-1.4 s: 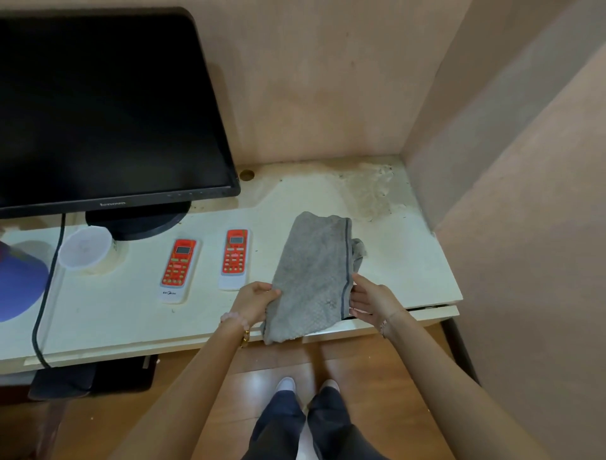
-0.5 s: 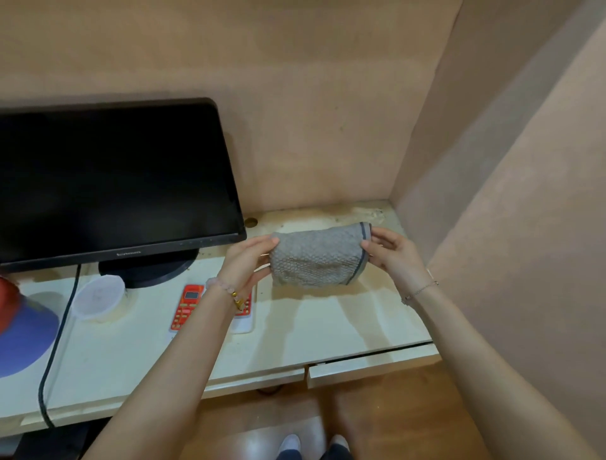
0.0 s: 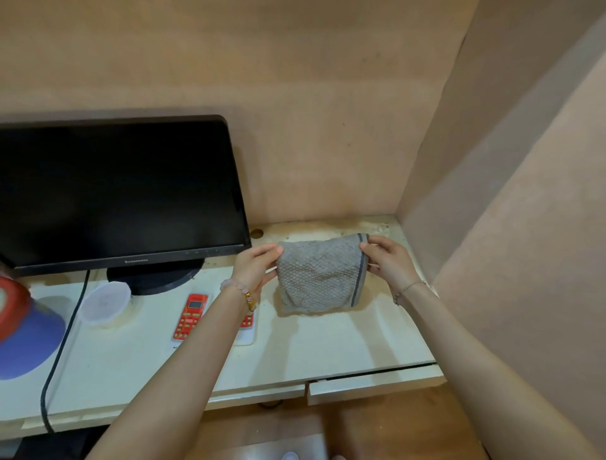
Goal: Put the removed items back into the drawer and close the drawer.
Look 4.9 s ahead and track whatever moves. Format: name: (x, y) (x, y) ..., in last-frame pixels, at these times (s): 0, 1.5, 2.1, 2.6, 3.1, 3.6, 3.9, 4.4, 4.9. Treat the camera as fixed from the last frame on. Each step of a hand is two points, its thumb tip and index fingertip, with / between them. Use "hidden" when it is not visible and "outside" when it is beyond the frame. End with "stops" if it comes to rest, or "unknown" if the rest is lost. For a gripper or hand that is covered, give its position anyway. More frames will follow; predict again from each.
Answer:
gray cloth: (321, 274) (319, 318) (314, 319) (316, 313) (316, 321) (316, 321) (316, 321) (316, 321) hidden
left hand: (281, 249)/(283, 245) (291, 298)/(289, 294) (286, 321)/(275, 300) (293, 319)/(281, 293) (287, 286)/(279, 264) (302, 257)/(294, 229) (336, 277)/(330, 248) (557, 435)/(551, 372) unknown
right hand: (361, 244)/(358, 240) (347, 306)/(354, 297) (339, 320)/(353, 307) (343, 326)/(353, 305) (374, 281)/(385, 255) (400, 270)/(420, 236) (455, 313)/(489, 276) outside unknown

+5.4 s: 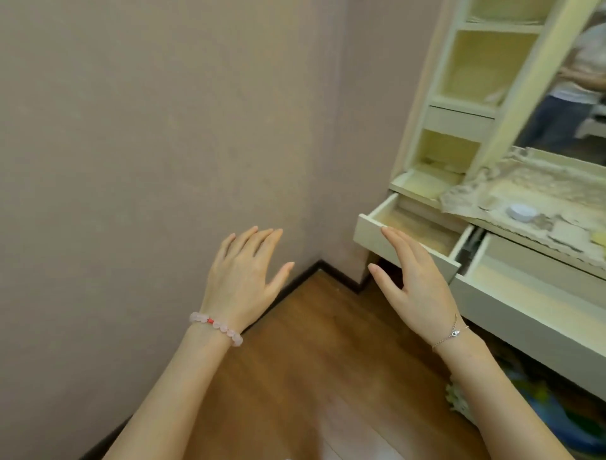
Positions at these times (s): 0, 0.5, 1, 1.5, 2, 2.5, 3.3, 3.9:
left hand: (287, 260)/(275, 235) (331, 248)/(331, 229) (401, 250)/(399, 237) (469, 235)/(462, 226) (487, 219)/(483, 212) (506, 207)/(502, 204) (526, 216)/(514, 215) (527, 215)/(509, 210)
right hand: (371, 261)/(382, 225) (390, 273)/(412, 251) (450, 279)/(475, 263) (511, 253)/(528, 242) (533, 234)/(547, 230) (550, 223)/(566, 222) (570, 229)/(578, 227) (566, 236)/(579, 240)

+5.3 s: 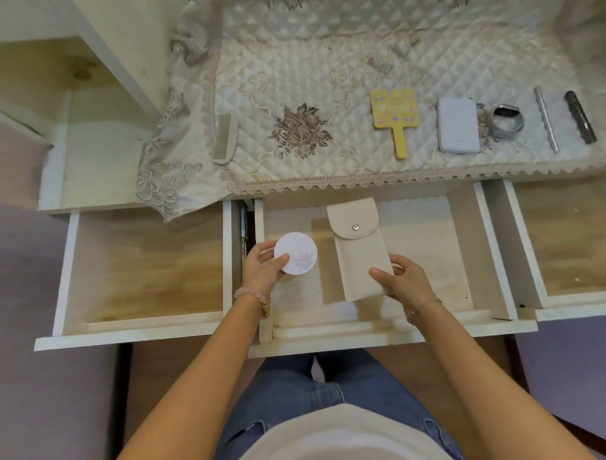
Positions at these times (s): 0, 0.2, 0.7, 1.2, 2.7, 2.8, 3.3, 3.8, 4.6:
round white powder compact: (295, 253) (303, 258) (310, 260) stops
left hand: (287, 258)/(279, 245) (293, 262)/(287, 248) (300, 265)/(295, 254) (298, 262)/(297, 252) (337, 227)/(326, 198) (341, 230)/(329, 199) (408, 223)/(389, 193) (488, 209)/(451, 189) (566, 167)/(537, 147)
right hand: (370, 270)/(377, 259) (369, 270)/(376, 261) (362, 266)/(368, 259) (361, 265)/(365, 261) (420, 245)/(442, 215) (426, 247)/(449, 214) (502, 227)/(511, 195) (565, 203)/(564, 172) outside

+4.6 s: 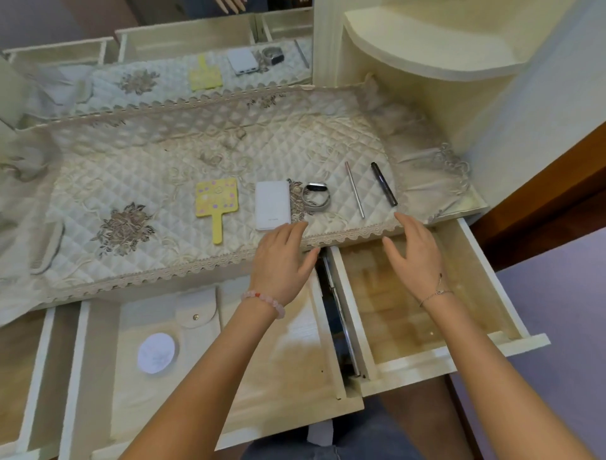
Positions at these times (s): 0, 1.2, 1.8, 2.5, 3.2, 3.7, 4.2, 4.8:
thin silver makeup pencil: (355, 190) (352, 189) (274, 276) (246, 333) (253, 328) (251, 326) (251, 336) (251, 336)
dark makeup pen: (383, 184) (384, 185) (321, 254) (281, 316) (283, 325) stops
left hand: (317, 246)/(306, 226) (352, 214)/(349, 206) (274, 304)/(274, 294) (247, 358)/(244, 349) (256, 355)/(253, 354) (253, 350)/(248, 353) (226, 318)/(219, 310) (225, 291)/(209, 264)
right hand: (385, 237)/(395, 212) (389, 200)/(394, 198) (329, 272)/(327, 266) (286, 329)/(289, 327) (283, 338)/(291, 335) (281, 339)/(292, 329) (287, 298)/(292, 270) (307, 270)/(318, 236)

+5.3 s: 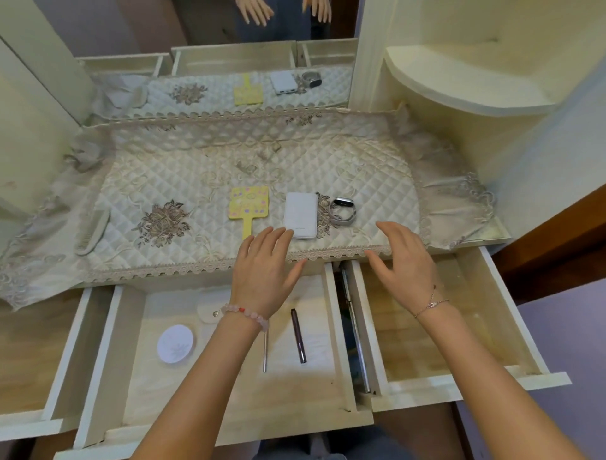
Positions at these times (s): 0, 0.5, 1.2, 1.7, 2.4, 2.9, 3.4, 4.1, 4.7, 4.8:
white power bank: (301, 214) (303, 214) (300, 219) (307, 241) (375, 305) (414, 306) (409, 314) stops
smartwatch with gray band: (342, 212) (342, 212) (344, 215) (358, 237) (431, 296) (453, 305) (446, 309) (445, 316) stops
left hand: (302, 256)/(287, 236) (309, 223)/(284, 206) (303, 228)/(282, 222) (299, 253)/(290, 245) (365, 318)/(356, 305) (411, 316)/(396, 306) (408, 326)/(393, 318) (402, 329)/(390, 319) (410, 310)/(398, 295) (414, 303)/(402, 285)
right hand: (367, 248)/(377, 226) (354, 213)/(369, 199) (355, 215)/(355, 221) (365, 237)/(370, 234) (441, 294)/(444, 289) (462, 302)/(461, 297) (455, 308)/(454, 303) (457, 318)/(456, 310) (472, 300)/(470, 288) (475, 295)/(473, 280)

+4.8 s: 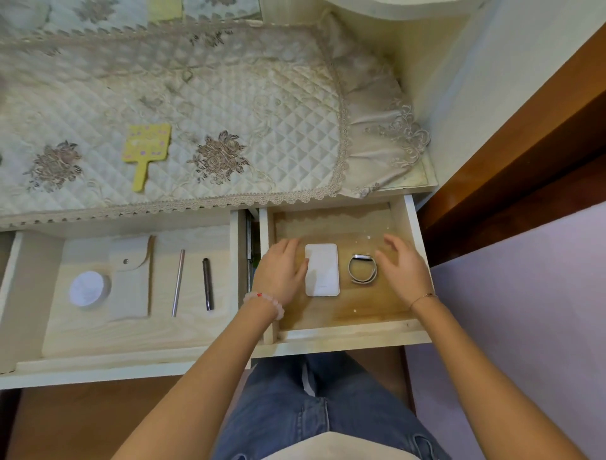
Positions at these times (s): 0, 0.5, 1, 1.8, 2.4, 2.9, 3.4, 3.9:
yellow hand mirror: (146, 147) (146, 147) (146, 147) (146, 147) (146, 147) (146, 147) (146, 146) (112, 142)
left hand: (306, 256)/(301, 237) (259, 260)/(246, 240) (125, 308)/(107, 283) outside outside outside (5, 207)/(17, 196) outside
right hand: (377, 249)/(382, 233) (334, 242)/(339, 211) (208, 268)/(206, 229) outside (16, 278)/(34, 245) (65, 210)/(94, 190) (128, 175)/(152, 177) (99, 171)/(99, 177)

